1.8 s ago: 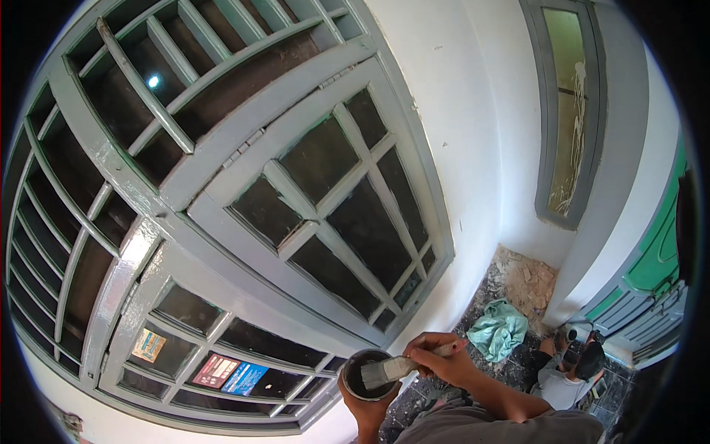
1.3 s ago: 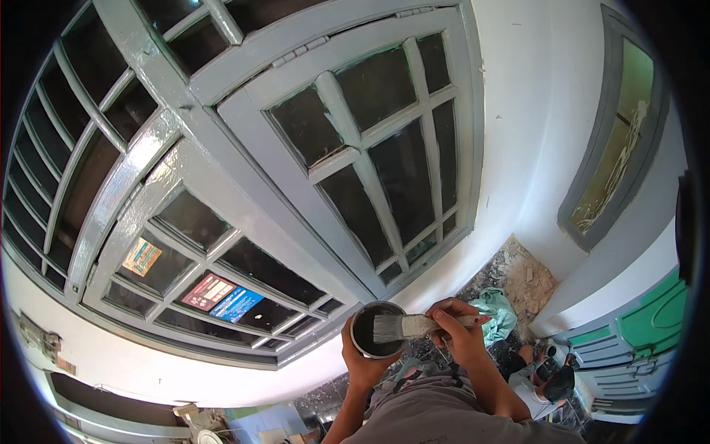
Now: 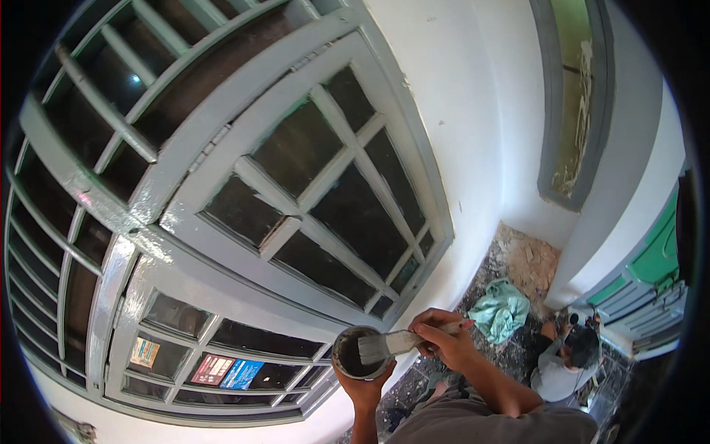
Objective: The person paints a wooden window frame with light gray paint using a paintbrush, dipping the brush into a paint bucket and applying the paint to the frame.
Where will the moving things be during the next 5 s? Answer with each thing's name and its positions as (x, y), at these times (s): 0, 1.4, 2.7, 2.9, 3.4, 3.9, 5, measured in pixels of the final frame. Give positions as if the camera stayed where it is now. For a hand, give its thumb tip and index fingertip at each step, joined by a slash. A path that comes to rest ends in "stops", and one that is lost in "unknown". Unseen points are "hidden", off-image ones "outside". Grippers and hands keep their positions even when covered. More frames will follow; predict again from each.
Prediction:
small gray paint container: (362, 353) (367, 380) (338, 377) (351, 373) (397, 345) (407, 339) (410, 341)
paintbrush with red-tipped handle: (413, 339) (409, 355) (372, 352) (367, 355) (424, 308) (453, 195) (454, 225)
left hand: (395, 360)/(354, 342) (395, 384)/(360, 373) (361, 383)/(321, 373) (373, 377)/(338, 371) (416, 346)/(392, 339) (427, 340)/(402, 333) (429, 341)/(402, 338)
right hand: (418, 327)/(413, 329) (413, 342)/(405, 342) (383, 333)/(376, 340) (372, 343)/(366, 349) (429, 307)/(425, 307) (457, 193)/(451, 187) (452, 221)/(450, 224)

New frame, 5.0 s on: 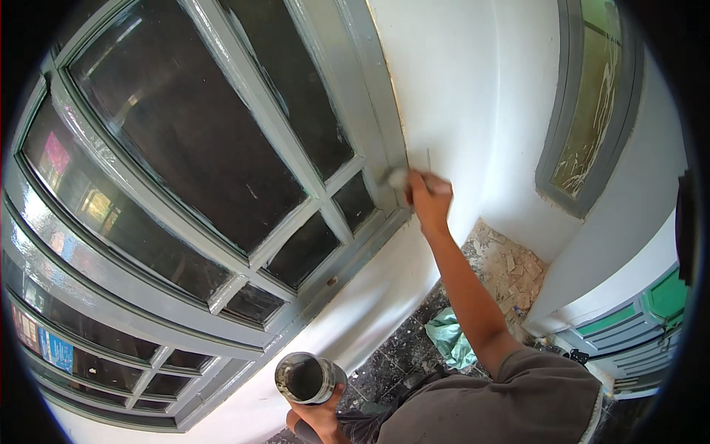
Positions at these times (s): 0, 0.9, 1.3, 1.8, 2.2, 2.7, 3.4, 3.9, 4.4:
small gray paint container: (308, 379) (307, 383) (299, 384) (299, 387) (303, 388) (308, 388) (312, 393) (311, 390) (305, 388)
paintbrush with red-tipped handle: (413, 181) (398, 114) (400, 137) (420, 219) (417, 214) (412, 198) (414, 217) (391, 79) (397, 99)
left hand: (343, 385)/(296, 370) (340, 389)/(299, 374) (332, 389)/(289, 375) (331, 394)/(293, 378) (337, 396)/(295, 376) (344, 395)/(300, 375) (349, 401)/(306, 382) (347, 398)/(300, 382) (342, 396)/(296, 380)
right hand: (410, 171)/(406, 178) (394, 101)/(386, 106) (397, 127)/(388, 133) (418, 210)/(414, 210) (417, 206)/(412, 205) (411, 192)/(405, 192) (414, 205)/(407, 208) (388, 64)/(379, 68) (395, 90)/(389, 86)

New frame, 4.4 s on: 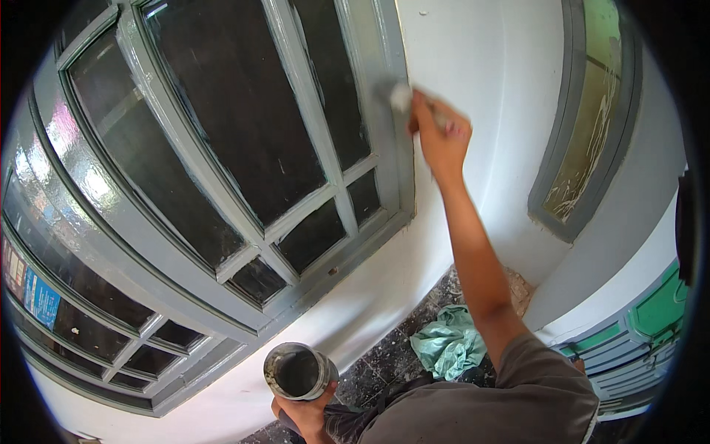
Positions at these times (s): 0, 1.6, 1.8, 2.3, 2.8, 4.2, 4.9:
small gray paint container: (300, 372) (290, 376) (291, 376) (297, 372) (323, 352) (363, 352) (361, 350)
paintbrush with red-tipped handle: (417, 107) (382, 123) (371, 46) (394, 198) (431, 278) (409, 371) (403, 358)
left hand: (336, 382)/(291, 363) (326, 386)/(285, 366) (328, 385)/(286, 368) (335, 385)/(288, 365) (349, 362)/(296, 337) (373, 359)/(340, 338) (382, 360)/(330, 336)
right hand: (417, 98)/(411, 95) (376, 126)/(383, 131) (360, 51)/(368, 53) (393, 199)/(391, 196) (442, 273)/(437, 269) (392, 371)/(409, 373) (401, 365)/(397, 346)

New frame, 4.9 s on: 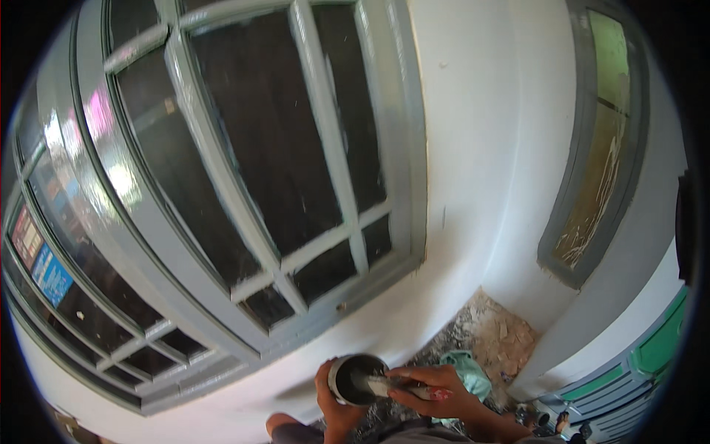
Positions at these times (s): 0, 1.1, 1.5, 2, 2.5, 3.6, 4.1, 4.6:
small gray paint container: (358, 380) (348, 356) (341, 354) (322, 350) (301, 359) (299, 363) (305, 359) (306, 362)
paintbrush with red-tipped handle: (397, 388) (391, 369) (389, 359) (426, 205) (420, 75) (418, 27) (416, 119) (428, 185)
left hand: (378, 392)/(330, 364) (378, 368)/(334, 339) (372, 364)/(329, 339) (352, 363)/(304, 341) (334, 369)/(282, 351) (333, 375)/(284, 353) (338, 375)/(289, 351) (338, 375)/(293, 353)
right hand: (394, 394)/(393, 376) (394, 373)/(396, 364) (393, 362)/(387, 355) (441, 209)/(435, 208) (424, 65)/(422, 77) (412, 22)/(408, 34) (415, 112)/(420, 121) (427, 181)/(425, 184)

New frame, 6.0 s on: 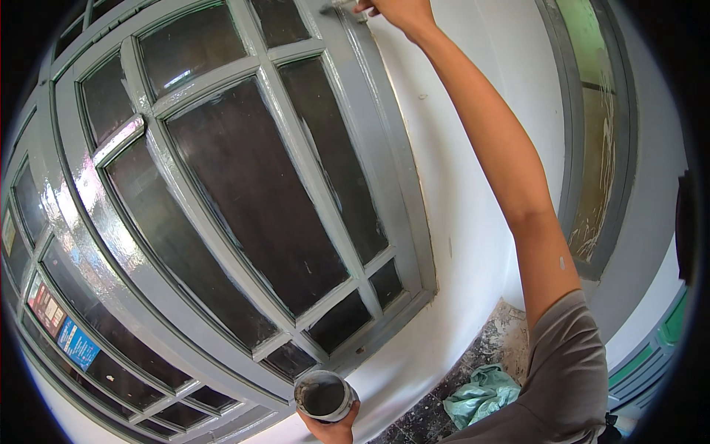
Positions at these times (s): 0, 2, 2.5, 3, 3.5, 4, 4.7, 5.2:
small gray paint container: (325, 396) (317, 396) (315, 397) (321, 401) hidden hidden (315, 409) (318, 400)
paintbrush with red-tipped handle: (353, 3) (365, 31) (372, 71) outside (368, 63) (367, 17) (425, 225) (399, 135)
left hand: (359, 405)/(307, 390) (346, 404)/(297, 392) (343, 404)/(299, 392) (352, 409)/(302, 397) unknown
right hand: outside/(359, 5) (356, 19)/(363, 27) (367, 64)/(372, 67) outside (362, 52)/(369, 58) outside/(365, 13) (420, 222)/(429, 229) (421, 127)/(408, 127)

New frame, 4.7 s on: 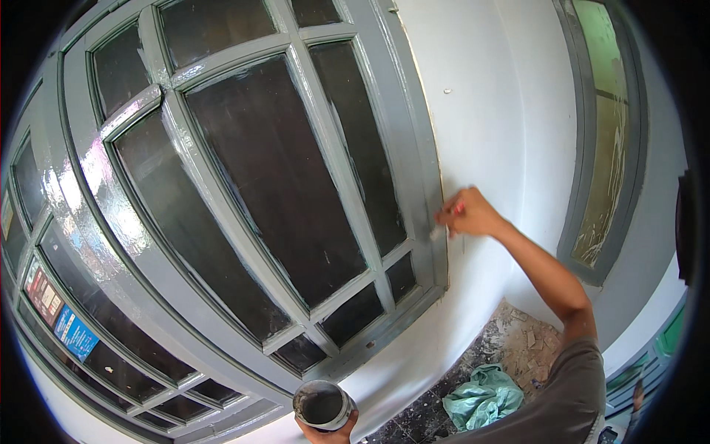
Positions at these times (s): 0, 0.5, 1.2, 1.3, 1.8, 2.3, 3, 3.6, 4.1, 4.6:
small gray paint container: (323, 405) (326, 396) outside outside (120, 413) (91, 363) (73, 355) (81, 359) (114, 344) (102, 361)
paintbrush with red-tipped handle: (445, 221) (433, 127) (213, 395) (183, 390) (61, 348) hidden hidden hidden outside outside
left hand: (356, 441)/(310, 428) (362, 410)/(318, 397) outside/(229, 425) outside/(188, 419) outside/(108, 372) (119, 404)/(78, 296) (101, 392)/(61, 301) (111, 403)/(64, 293) (146, 398)/(102, 310) (131, 399)/(87, 331)
right hand: (441, 217)/(449, 225) (457, 120)/(441, 120) (238, 369)/(226, 374) (212, 367)/(199, 371) unknown

